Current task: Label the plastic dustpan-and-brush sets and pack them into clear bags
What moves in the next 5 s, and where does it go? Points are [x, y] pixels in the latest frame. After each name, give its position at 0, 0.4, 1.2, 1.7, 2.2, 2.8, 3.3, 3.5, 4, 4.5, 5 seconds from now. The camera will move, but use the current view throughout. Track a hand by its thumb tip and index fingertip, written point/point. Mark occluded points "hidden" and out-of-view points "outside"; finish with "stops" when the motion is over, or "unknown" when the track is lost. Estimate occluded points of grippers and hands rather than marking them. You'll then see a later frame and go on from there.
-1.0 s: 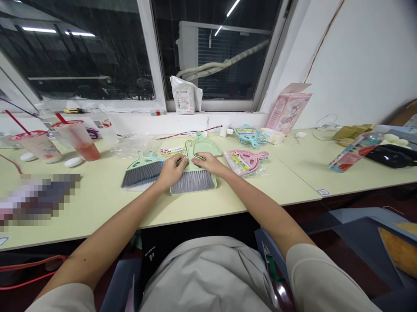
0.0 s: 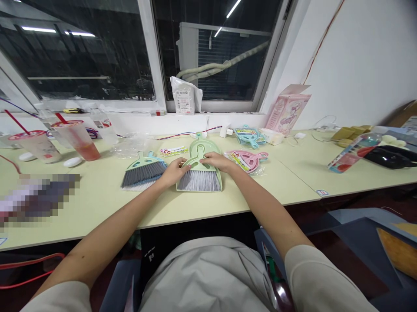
green hand brush with grey bristles: [199, 172] [202, 179] [202, 179] [203, 179] [203, 179] [203, 174] [204, 175] [204, 174] [204, 174] [206, 171] [226, 163]
green plastic dustpan: [201, 173] [204, 180] [204, 180] [205, 180] [205, 181] [205, 178] [205, 178] [206, 177] [205, 176] [208, 173] [227, 166]
yellow and white label card: [173, 151] [173, 151] [179, 150] [178, 149] [203, 163] [203, 180] [203, 181] [203, 181] [203, 181] [206, 177] [229, 166]
clear plastic bag: hidden hidden hidden hidden hidden hidden hidden hidden [134, 144] [142, 149] [183, 176]
left hand: [193, 165]/[191, 165] [192, 172]/[190, 175] [177, 157]/[177, 152] [173, 152]/[172, 146] [194, 163]/[191, 162] [195, 179]/[195, 175] [196, 180]/[194, 174] [194, 171]/[191, 168] [150, 150]/[145, 148] [150, 141]/[148, 140] [204, 183]/[199, 185]
right hand: [199, 163]/[204, 164] [201, 173]/[211, 169] [205, 170]/[210, 170] [204, 170]/[209, 170] [206, 169]/[209, 169] [205, 167]/[211, 168] [204, 167]/[211, 168] [204, 167]/[212, 168] [204, 167]/[211, 168] [211, 161]/[212, 163] [222, 154]/[228, 155]

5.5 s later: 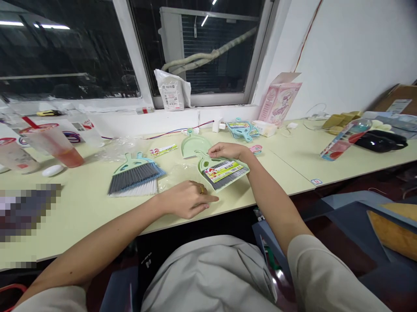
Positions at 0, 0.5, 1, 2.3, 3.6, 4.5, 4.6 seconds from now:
green hand brush with grey bristles: [220, 169] [226, 188] [229, 197] [229, 199] [212, 195] [205, 188] [202, 187]
green plastic dustpan: [221, 171] [228, 189] [230, 199] [230, 200] [214, 197] [207, 191] [204, 189]
yellow and white label card: [223, 171] [232, 188] [234, 197] [231, 199] [211, 197] [203, 191] [200, 189]
clear plastic bag: [177, 179] [182, 187] [188, 176] [193, 169] [197, 168] stops
left hand: [206, 206]/[213, 205] [193, 179]/[185, 182] [197, 186]/[191, 183] [197, 182]/[197, 183] [189, 181]/[189, 179] [187, 171]/[191, 173] [187, 173]/[191, 175]
right hand: [209, 158]/[216, 159] [215, 175]/[221, 176] [217, 183]/[224, 182] [217, 180]/[223, 183] [208, 177]/[217, 180] [205, 171]/[212, 176] [204, 170]/[207, 173]

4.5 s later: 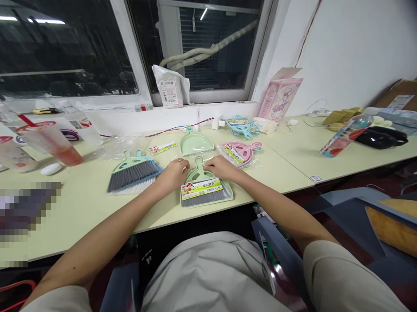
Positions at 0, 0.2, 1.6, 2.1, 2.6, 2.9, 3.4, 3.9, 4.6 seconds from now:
green hand brush with grey bristles: [204, 185] [201, 184] [200, 185] [201, 184] [201, 182] [203, 178] [205, 169] [205, 173] [208, 171]
green plastic dustpan: [206, 188] [203, 186] [201, 186] [202, 185] [202, 184] [205, 179] [206, 172] [206, 176] [209, 174]
yellow and white label card: [202, 188] [199, 187] [198, 187] [201, 186] [201, 184] [205, 179] [206, 175] [206, 177] [206, 171]
clear plastic bag: [197, 165] [197, 165] [202, 171] [202, 171] [203, 170] [204, 167] [204, 160] [204, 164] [206, 165]
left hand: [185, 169]/[190, 171] [186, 170]/[190, 173] [189, 169]/[192, 166] [193, 168]/[198, 168] [200, 172]/[204, 175] [199, 169]/[200, 168] [187, 155]/[185, 156] [195, 169]/[196, 165] [192, 167]/[198, 163]
right hand: [204, 169]/[211, 173] [203, 168]/[206, 171] [225, 185]/[225, 189] [225, 176]/[226, 179] [225, 175]/[224, 177] [226, 171]/[227, 174] [230, 167]/[229, 170] [227, 163]/[230, 171] [225, 160]/[219, 161]

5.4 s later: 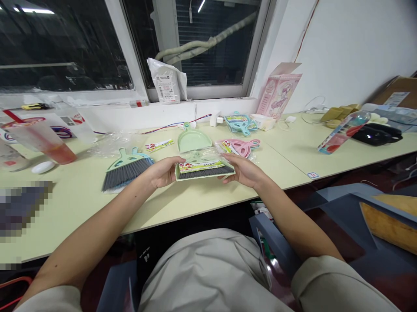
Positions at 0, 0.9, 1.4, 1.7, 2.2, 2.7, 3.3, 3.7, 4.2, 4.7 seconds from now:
green hand brush with grey bristles: [204, 166] [197, 164] [195, 162] [194, 174] [190, 182] [193, 159] [194, 154] [195, 155] [191, 162] [192, 174]
green plastic dustpan: [205, 170] [198, 167] [196, 165] [195, 176] [191, 184] [195, 162] [196, 156] [197, 157] [193, 163] [194, 176]
yellow and white label card: [202, 166] [199, 160] [197, 159] [197, 172] [187, 180] [190, 159] [192, 154] [192, 154] [188, 162] [190, 175]
clear plastic bag: [204, 161] [201, 158] [200, 157] [205, 168] [202, 179] [201, 161] [199, 156] [196, 158] [190, 163] [191, 175]
left hand: [189, 162]/[191, 158] [185, 167]/[190, 159] [184, 166]/[189, 157] [179, 172]/[192, 161] [178, 159]/[186, 159] [181, 156]/[186, 154] [178, 152]/[184, 150] [178, 153]/[176, 153] [169, 157]/[164, 157] [177, 164]/[176, 161]
right hand: [224, 157]/[217, 157] [219, 176]/[213, 156] [214, 169]/[216, 159] [226, 153]/[226, 158] [213, 168]/[211, 168] [217, 155]/[216, 154] [221, 151]/[216, 151] [223, 151]/[219, 153] [219, 156]/[220, 158] [225, 174]/[227, 174]

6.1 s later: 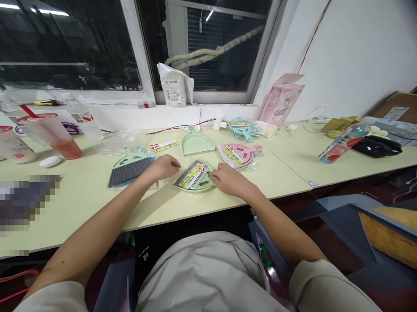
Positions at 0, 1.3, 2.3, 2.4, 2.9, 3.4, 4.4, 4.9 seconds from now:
left hand: [179, 171]/[181, 171] [180, 166]/[183, 159] [179, 166]/[191, 164] [180, 166]/[192, 165] [183, 170]/[197, 173] [182, 174]/[187, 177] [174, 174]/[180, 168] [174, 174]/[177, 170]
right hand: [212, 176]/[213, 183] [201, 168]/[199, 167] [205, 163]/[199, 164] [205, 164]/[197, 164] [204, 165]/[198, 168] [203, 166]/[201, 169] [210, 163]/[211, 154] [210, 164]/[210, 154]

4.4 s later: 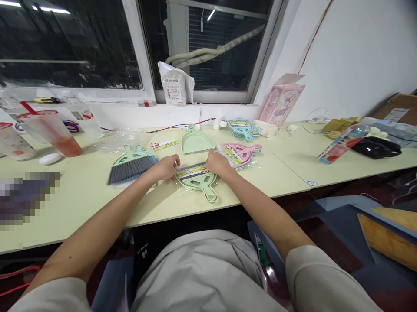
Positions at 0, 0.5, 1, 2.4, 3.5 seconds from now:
left hand: [174, 172]/[179, 167] [173, 172]/[176, 169] [172, 173]/[180, 171] [189, 173]/[193, 177] [176, 158]/[181, 159]

